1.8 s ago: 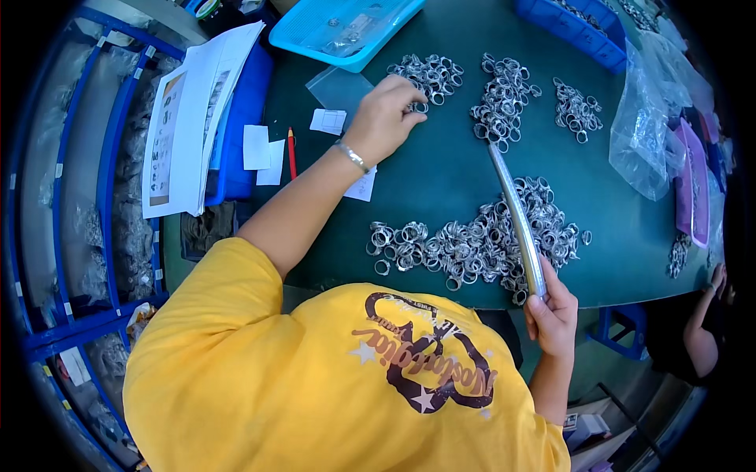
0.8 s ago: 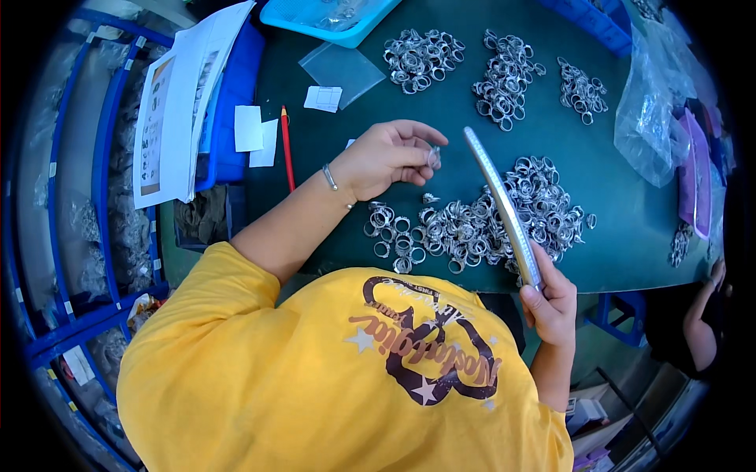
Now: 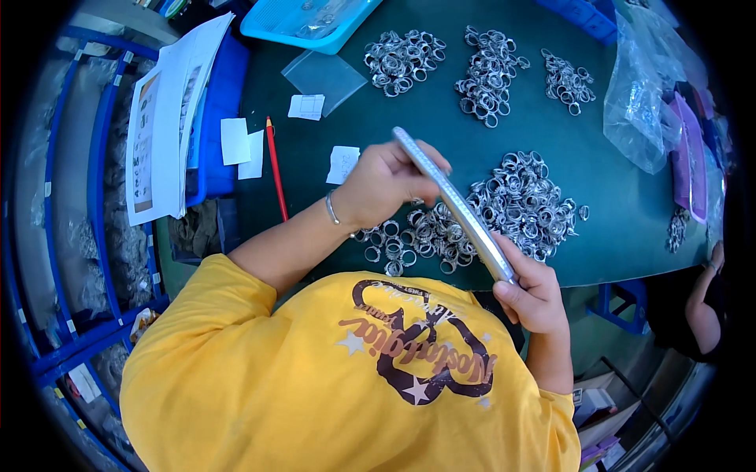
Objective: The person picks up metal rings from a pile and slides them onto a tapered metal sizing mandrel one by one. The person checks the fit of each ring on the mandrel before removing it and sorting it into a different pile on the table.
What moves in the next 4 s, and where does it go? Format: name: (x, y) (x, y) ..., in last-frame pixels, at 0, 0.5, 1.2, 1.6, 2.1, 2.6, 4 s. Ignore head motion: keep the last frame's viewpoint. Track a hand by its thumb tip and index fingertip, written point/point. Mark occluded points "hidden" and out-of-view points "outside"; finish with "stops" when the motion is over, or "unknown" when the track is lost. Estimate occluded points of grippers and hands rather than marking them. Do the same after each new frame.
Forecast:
tapered metal sizing mandrel: (459, 205) (522, 190) (502, 194) (485, 204) (471, 202) (508, 198) (451, 224)
silver metal ring: (439, 178) (455, 115) hidden hidden hidden hidden hidden
silver metal ring: hidden hidden (445, 140) (439, 131) (461, 181) (366, 84) hidden
left hand: (436, 193)/(444, 167) (450, 122)/(456, 103) (442, 143)/(448, 144) (431, 136)/(443, 124) (459, 202)/(464, 172) (371, 99)/(371, 71) (412, 204)/(426, 185)
right hand: (498, 287)/(498, 237) (535, 271)/(540, 228) (523, 276)/(527, 230) (512, 284)/(519, 237) (504, 283)/(509, 233) (523, 278)/(532, 233) (490, 298)/(490, 251)

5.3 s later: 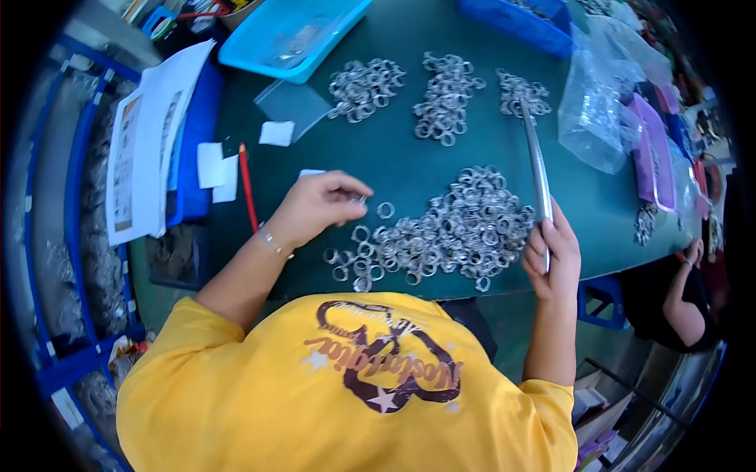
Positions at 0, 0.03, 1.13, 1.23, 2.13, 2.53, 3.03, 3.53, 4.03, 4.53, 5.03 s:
tapered metal sizing mandrel: (539, 172) (530, 171) (416, 221) (421, 218) (445, 208) (444, 202) (457, 205) (446, 216) (420, 231) (412, 231) (467, 213)
silver metal ring: (358, 201) (361, 193) (386, 190) (391, 189) (348, 141) (319, 59) hidden hidden hidden hidden hidden
silver metal ring: (385, 210) (385, 210) (385, 210) (385, 210) (385, 210) (385, 210) (385, 210) (371, 175) (375, 187) (392, 216) (341, 103)
left hand: (360, 213)/(361, 198) (362, 202)/(366, 190) (378, 199)/(388, 181) (384, 195)/(394, 179) (328, 139)/(348, 141) (311, 64)/(310, 53) (386, 181)/(384, 166) (370, 179)/(375, 181) (369, 195)/(382, 172) (389, 234)/(401, 208) (344, 110)/(345, 92)
right hand: (547, 220)/(538, 193) (540, 227)/(534, 198) (461, 296)/(454, 249) (466, 292)/(457, 245) (476, 282)/(478, 237) (474, 278)/(475, 235) (482, 278)/(485, 235) (477, 290)/(477, 247) (466, 296)/(462, 250) (463, 296)/(454, 249) (487, 284)/(490, 241)

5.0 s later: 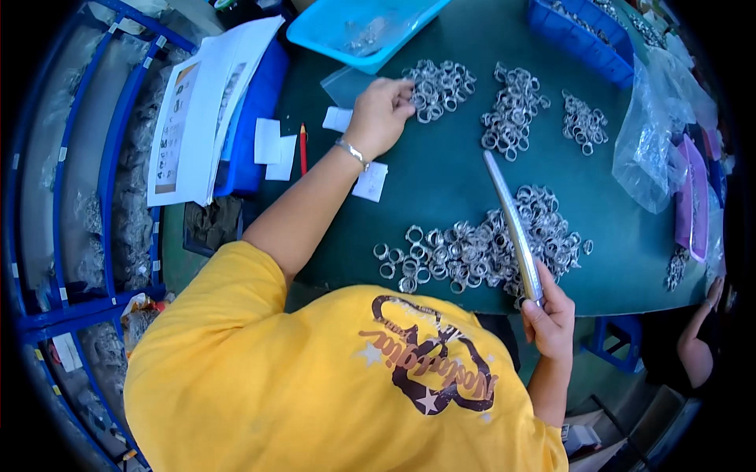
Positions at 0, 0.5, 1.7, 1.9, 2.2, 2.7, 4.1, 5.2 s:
tapered metal sizing mandrel: (517, 229) (508, 224) (490, 224) (580, 187) (600, 193) (487, 222) (522, 238) (502, 231)
silver metal ring: hidden (421, 219) (456, 173) (566, 124) (591, 148) hidden hidden hidden
silver metal ring: hidden hidden hidden (415, 238) (424, 215) (416, 160) (484, 138) hidden
left hand: (410, 108)/(413, 90) (422, 214)/(430, 206) (441, 223)/(449, 190) (414, 258)/(420, 241) (420, 223)/(429, 208) (405, 158)/(417, 156) (481, 152)/(487, 136) (409, 173)/(425, 163)
right hand: (525, 302)/(535, 260) (521, 302)/(529, 259) (524, 302)/(519, 255) (586, 251)/(581, 217) (607, 231)/(598, 209) (514, 302)/(518, 255) (539, 325)/(533, 278) (518, 312)/(524, 266)

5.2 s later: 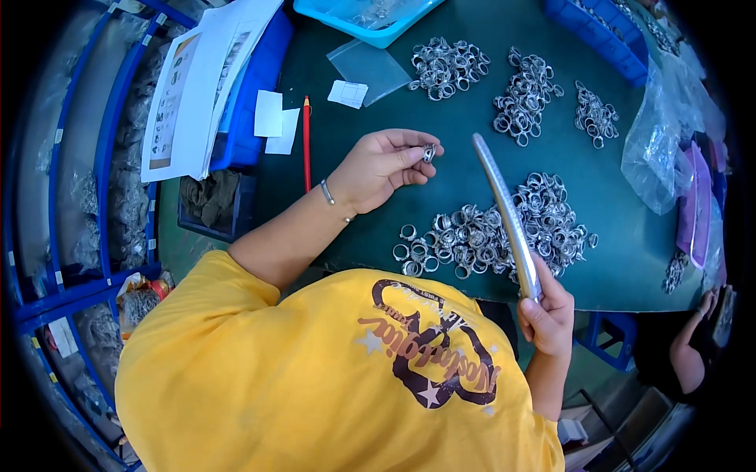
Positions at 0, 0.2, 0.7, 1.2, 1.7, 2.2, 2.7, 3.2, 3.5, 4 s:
tapered metal sizing mandrel: (510, 217) (484, 226) (466, 220) (532, 216) (490, 212) (502, 227) (562, 222) (530, 221) (539, 216) (507, 214)
silver metal ring: (429, 153) (433, 149) (458, 200) (452, 113) (461, 150) (471, 153) (476, 127) (479, 106) (483, 125) (491, 124)
silver metal ring: hidden hidden hidden hidden hidden hidden hidden (464, 133) (472, 129) (485, 151)
left hand: (419, 150)/(436, 142) (420, 148)/(437, 135) (451, 208)/(462, 191) (446, 119)/(449, 105) (461, 165)/(477, 145) (471, 174)/(477, 160) (497, 166)/(492, 156) (471, 143)/(475, 130) (479, 139)/(484, 119) (475, 158)/(492, 141)
right hand: (523, 301)/(530, 255) (511, 306)/(518, 260) (498, 299)/(504, 249) (534, 294)/(545, 252) (510, 296)/(520, 250) (518, 307)/(524, 265) (549, 295)/(567, 259) (530, 297)/(545, 259) (536, 293)/(552, 252) (519, 297)/(534, 253)

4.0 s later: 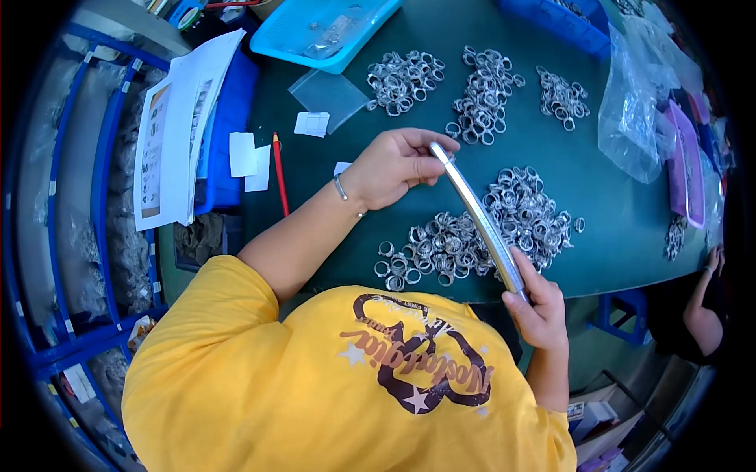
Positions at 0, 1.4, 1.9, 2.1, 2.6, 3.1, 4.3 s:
tapered metal sizing mandrel: (482, 216) (511, 209) (489, 216) (469, 228) (446, 227) (508, 215) (453, 223)
silver metal ring: (448, 158) (386, 109) hidden hidden hidden hidden hidden
silver metal ring: hidden hidden (412, 173) (405, 163) (429, 209) (362, 96) hidden
left hand: (438, 167)/(454, 147) (383, 114)/(385, 103) (405, 175)/(416, 170) (395, 159)/(412, 152) (426, 225)/(433, 201) (370, 104)/(367, 87) (431, 212)/(443, 192)
right hand: (506, 296)/(516, 250) (523, 291)/(530, 248) (511, 298)/(515, 254) (501, 306)/(504, 260) (486, 298)/(487, 249) (522, 294)/(528, 250) (493, 296)/(492, 248)

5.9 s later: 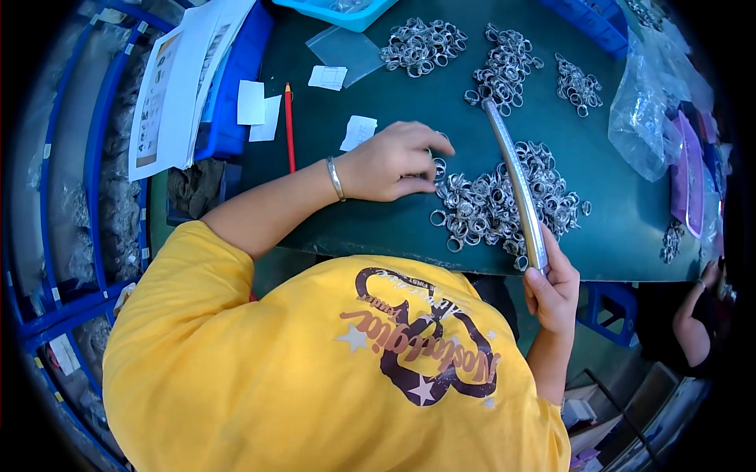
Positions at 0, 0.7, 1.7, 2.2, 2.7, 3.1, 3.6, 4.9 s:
tapered metal sizing mandrel: (521, 186) (479, 191) (552, 162) (608, 145) (575, 153) (492, 193) (538, 165) (480, 175)
silver metal ring: (438, 166) (452, 145) (528, 89) (599, 86) hidden hidden hidden hidden
silver metal ring: hidden hidden hidden (433, 176) (445, 144) (436, 126) (489, 134) hidden
left hand: (429, 184)/(429, 177) (444, 150)/(455, 121) (442, 165)/(452, 139) (423, 184)/(422, 170) (432, 154)/(433, 139) (423, 126)/(431, 115) (481, 143)/(495, 128) (443, 139)/(453, 109)
right hand: (529, 271)/(538, 225) (504, 274)/(512, 226) (560, 243)/(558, 203) (615, 177)/(605, 157) (575, 228)/(578, 195) (515, 273)/(518, 228) (541, 248)/(551, 207) (518, 257)/(512, 209)

